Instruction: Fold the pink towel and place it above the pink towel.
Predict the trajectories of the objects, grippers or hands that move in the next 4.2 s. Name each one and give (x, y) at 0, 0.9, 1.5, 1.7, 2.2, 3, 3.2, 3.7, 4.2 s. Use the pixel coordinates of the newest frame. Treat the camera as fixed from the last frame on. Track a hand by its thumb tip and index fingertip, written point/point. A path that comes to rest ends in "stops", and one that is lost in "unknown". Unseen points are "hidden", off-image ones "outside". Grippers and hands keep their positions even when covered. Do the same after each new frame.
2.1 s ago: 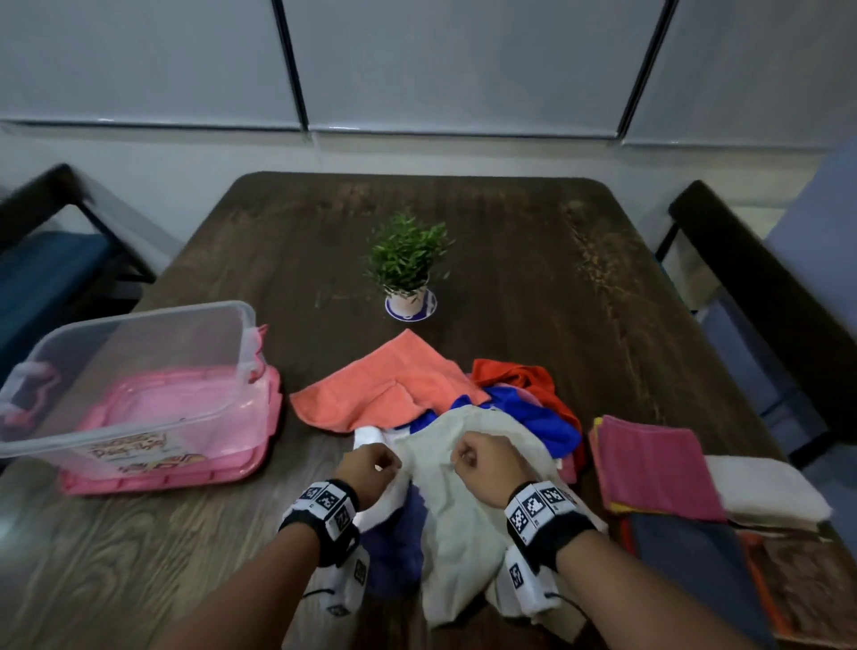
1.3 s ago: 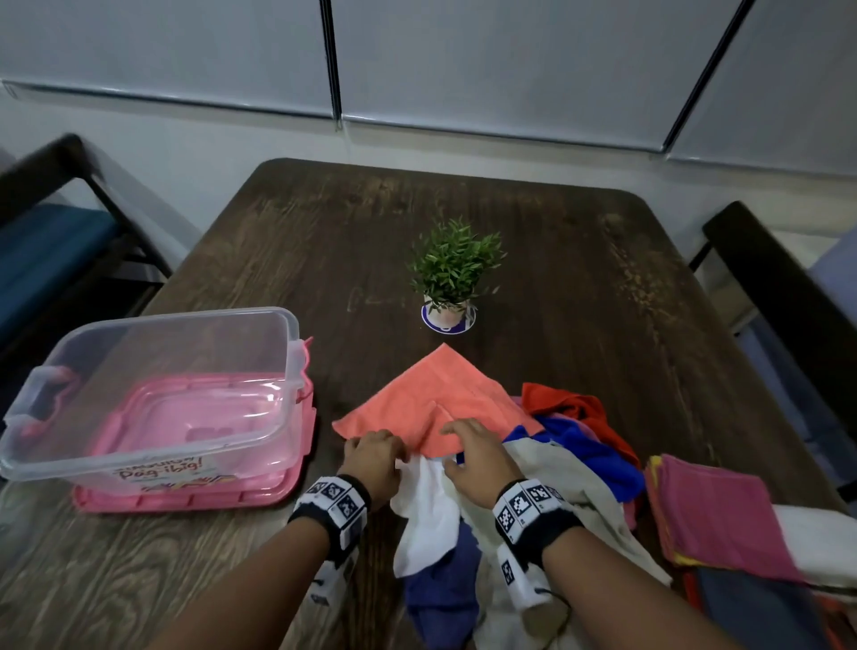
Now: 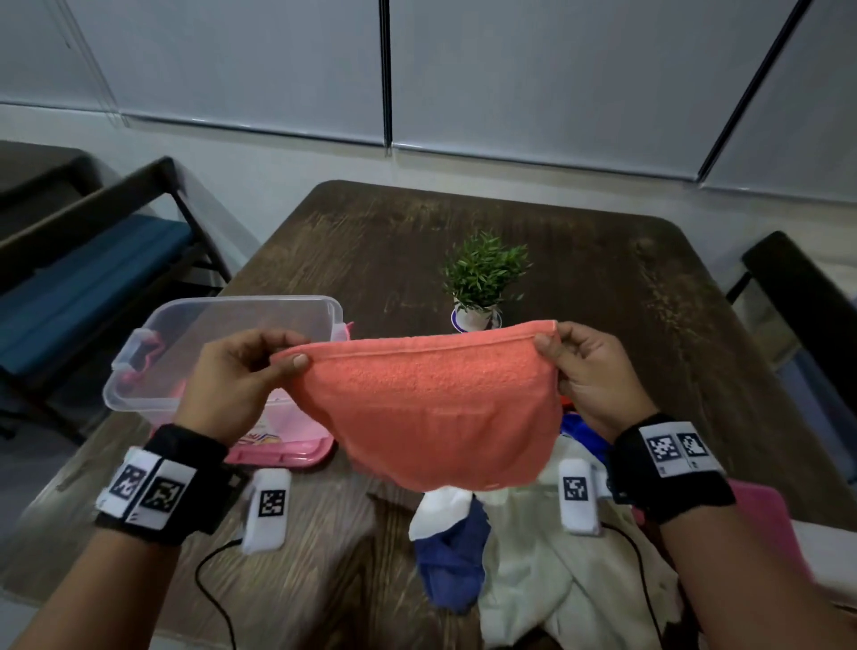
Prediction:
coral pink towel: (428, 406) (421, 527) (419, 497) (424, 478) (425, 508) (425, 516) (426, 514) (438, 495) (449, 473)
left hand: (306, 363)/(307, 345) (303, 621)/(318, 604) (304, 443)/(304, 438) (312, 431)/(315, 427) (327, 523)/(329, 527) (339, 497)/(336, 485) (346, 477)/(342, 457) (335, 476)/(330, 470) (444, 429)/(440, 396)
right hand: (536, 334)/(530, 340) (498, 521)/(512, 528) (504, 390)/(503, 394) (502, 399)/(499, 400) (510, 507)/(514, 504) (507, 484)/(509, 478) (496, 474)/(514, 451) (525, 446)/(521, 448) (432, 417)/(444, 403)

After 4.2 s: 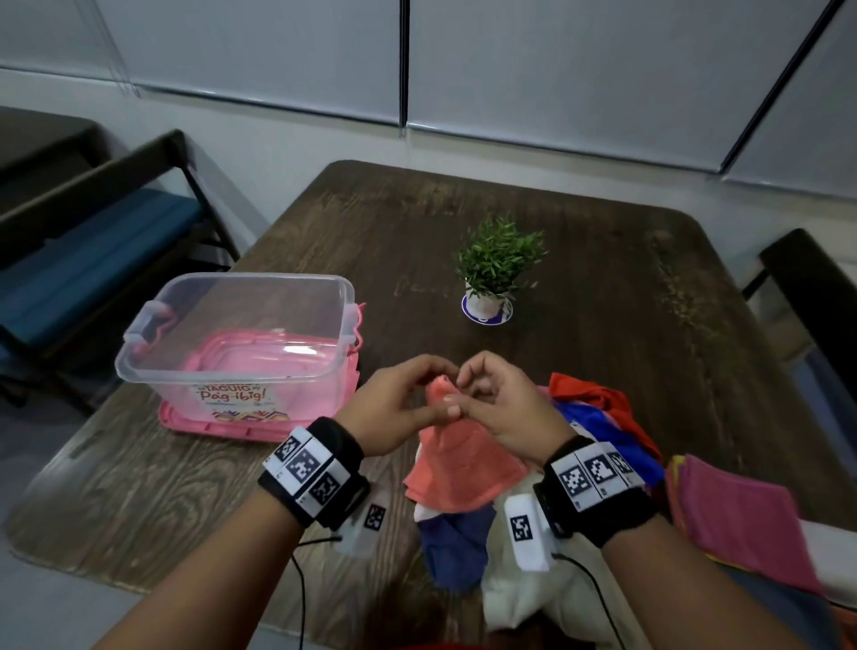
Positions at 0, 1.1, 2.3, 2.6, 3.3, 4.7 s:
coral pink towel: (459, 457) (361, 423) (359, 541) (360, 541) (386, 474) (742, 515)
left hand: (459, 412)/(455, 379) (303, 400)/(296, 407) (305, 531)/(293, 532) (317, 540)/(299, 560) (374, 430)/(365, 418) (711, 522)/(702, 464)
right hand: (446, 400)/(459, 386) (417, 409)/(415, 389) (383, 523)/(373, 473) (389, 530)/(407, 503) (407, 496)/(394, 487) (801, 543)/(792, 532)

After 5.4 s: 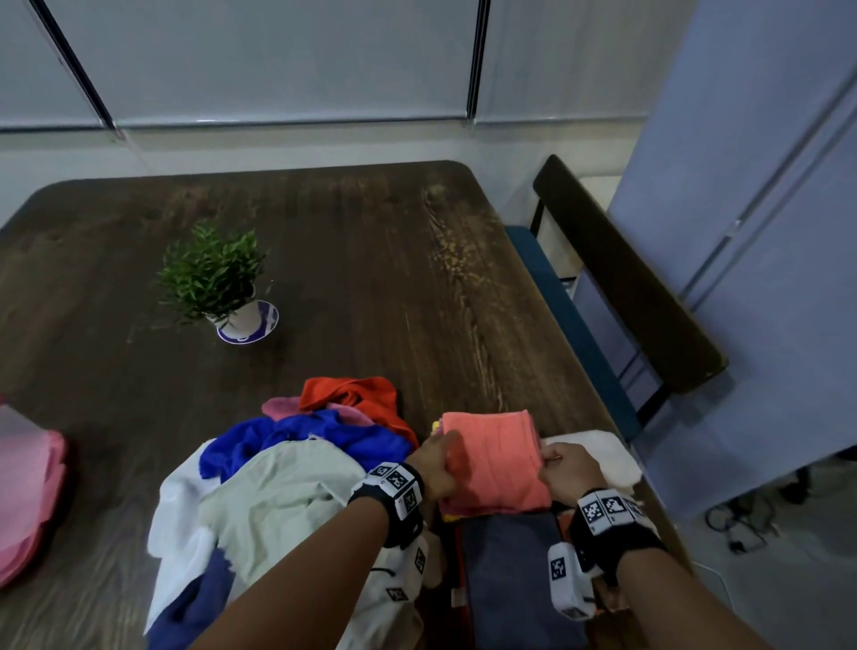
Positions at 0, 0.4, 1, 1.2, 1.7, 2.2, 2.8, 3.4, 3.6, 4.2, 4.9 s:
coral pink towel: (493, 461) (491, 461) (487, 464) (485, 463) (437, 486) stops
rose pink towel: (305, 407) (305, 407) (305, 407) (305, 407) (305, 407) (344, 501) (321, 489) (326, 408) (298, 376) (271, 364) (311, 546)
pale beige cloth: (295, 516) (295, 516) (295, 516) (295, 516) (322, 569) (169, 608) outside stops
left hand: (460, 487)/(461, 457) (457, 486)/(447, 440) (445, 492)/(451, 471) (449, 498)/(452, 470) (358, 500)/(365, 471) (103, 570)/(121, 545) (257, 537)/(266, 488) (156, 395)/(170, 400) (55, 351)/(77, 348) outside (158, 615)/(152, 633)
right hand: (544, 475)/(530, 465) (545, 478)/(532, 470) (522, 484)/(509, 453) (518, 479)/(508, 455) (396, 498)/(402, 482) (342, 516)/(337, 504) (267, 494)/(273, 497) (319, 397)/(311, 394) (338, 344)/(326, 342) (337, 283)/(324, 273) (361, 529)/(359, 545)

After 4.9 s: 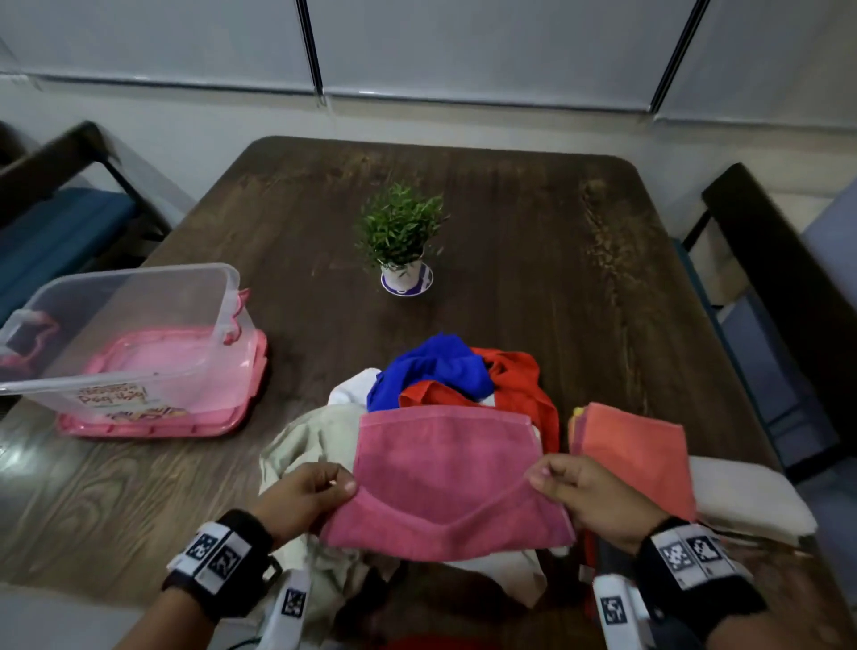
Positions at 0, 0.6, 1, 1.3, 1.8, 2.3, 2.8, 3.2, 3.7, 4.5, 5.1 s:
rose pink towel: (447, 482) (447, 462) (447, 461) (447, 459) (425, 428) (434, 361) (454, 374) (468, 327) (459, 475) (457, 447) (464, 434)
left hand: (359, 487)/(350, 499) (358, 420)/(357, 423) (368, 421)/(371, 411) (375, 423)/(369, 420) (459, 385)/(454, 350) (396, 302)/(394, 310) (388, 317)/(393, 314) (406, 312)/(409, 304) (419, 489)/(412, 488) (423, 427)/(408, 415) (433, 412)/(425, 412)
right hand: (528, 475)/(524, 488) (528, 417)/(526, 416) (524, 414)/(521, 415) (515, 434)/(510, 418) (456, 373)/(473, 344) (490, 331)/(489, 322) (515, 315)/(504, 302) (541, 304)/(523, 297) (505, 491)/(498, 488) (489, 436)/(501, 420) (505, 430)/(508, 430)

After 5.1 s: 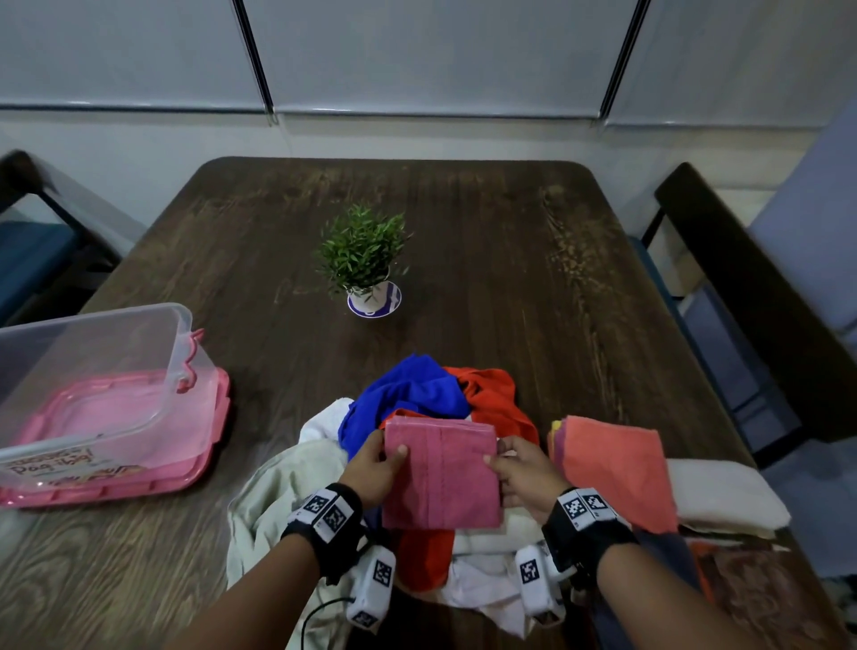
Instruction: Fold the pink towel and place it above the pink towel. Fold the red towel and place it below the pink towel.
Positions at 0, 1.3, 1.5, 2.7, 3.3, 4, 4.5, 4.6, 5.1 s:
rose pink towel: (442, 473) (656, 467) (649, 468) (600, 480) stops
red towel: (423, 555) (423, 555) (423, 555) (424, 496) (375, 367) (391, 410) (412, 495) (416, 501) (417, 488)
left hand: (410, 444)/(402, 442) (584, 498)/(587, 430) (585, 491)/(582, 429) (423, 438)/(426, 438) (293, 305)/(297, 302) (271, 336)/(288, 334) (319, 486)/(312, 508) (320, 507)/(320, 521) (332, 453)/(324, 463)
right hand: (485, 455)/(488, 454) (674, 501)/(657, 459) (660, 499)/(653, 466) (437, 453)/(433, 415) (474, 363)/(486, 360) (520, 320)/(512, 320) (503, 466)/(498, 474) (503, 483)/(501, 493) (494, 442)/(495, 447)

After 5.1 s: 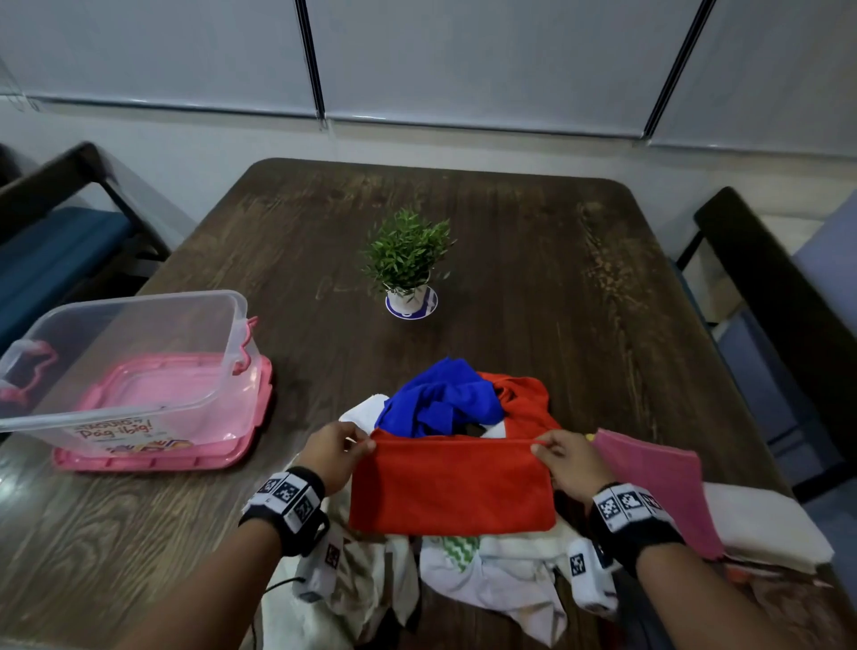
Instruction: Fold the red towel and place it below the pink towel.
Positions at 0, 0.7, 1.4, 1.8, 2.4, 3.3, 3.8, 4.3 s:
red towel: (453, 485) (456, 482) (457, 476) (454, 478) (454, 469) (485, 434) (512, 446) (511, 432)
left hand: (372, 445)/(364, 452) (398, 437)/(399, 441) (372, 430)/(372, 438) (370, 441)/(365, 446) (441, 418)/(428, 392) (489, 370)/(481, 372) (473, 379)/(463, 391) (452, 368)/(449, 367)
right hand: (529, 448)/(530, 453) (521, 441)/(519, 442) (527, 435)/(527, 435) (517, 464)/(523, 447) (495, 433)/(503, 405) (522, 426)/(523, 409) (552, 407)/(566, 400) (573, 390)/(573, 377)

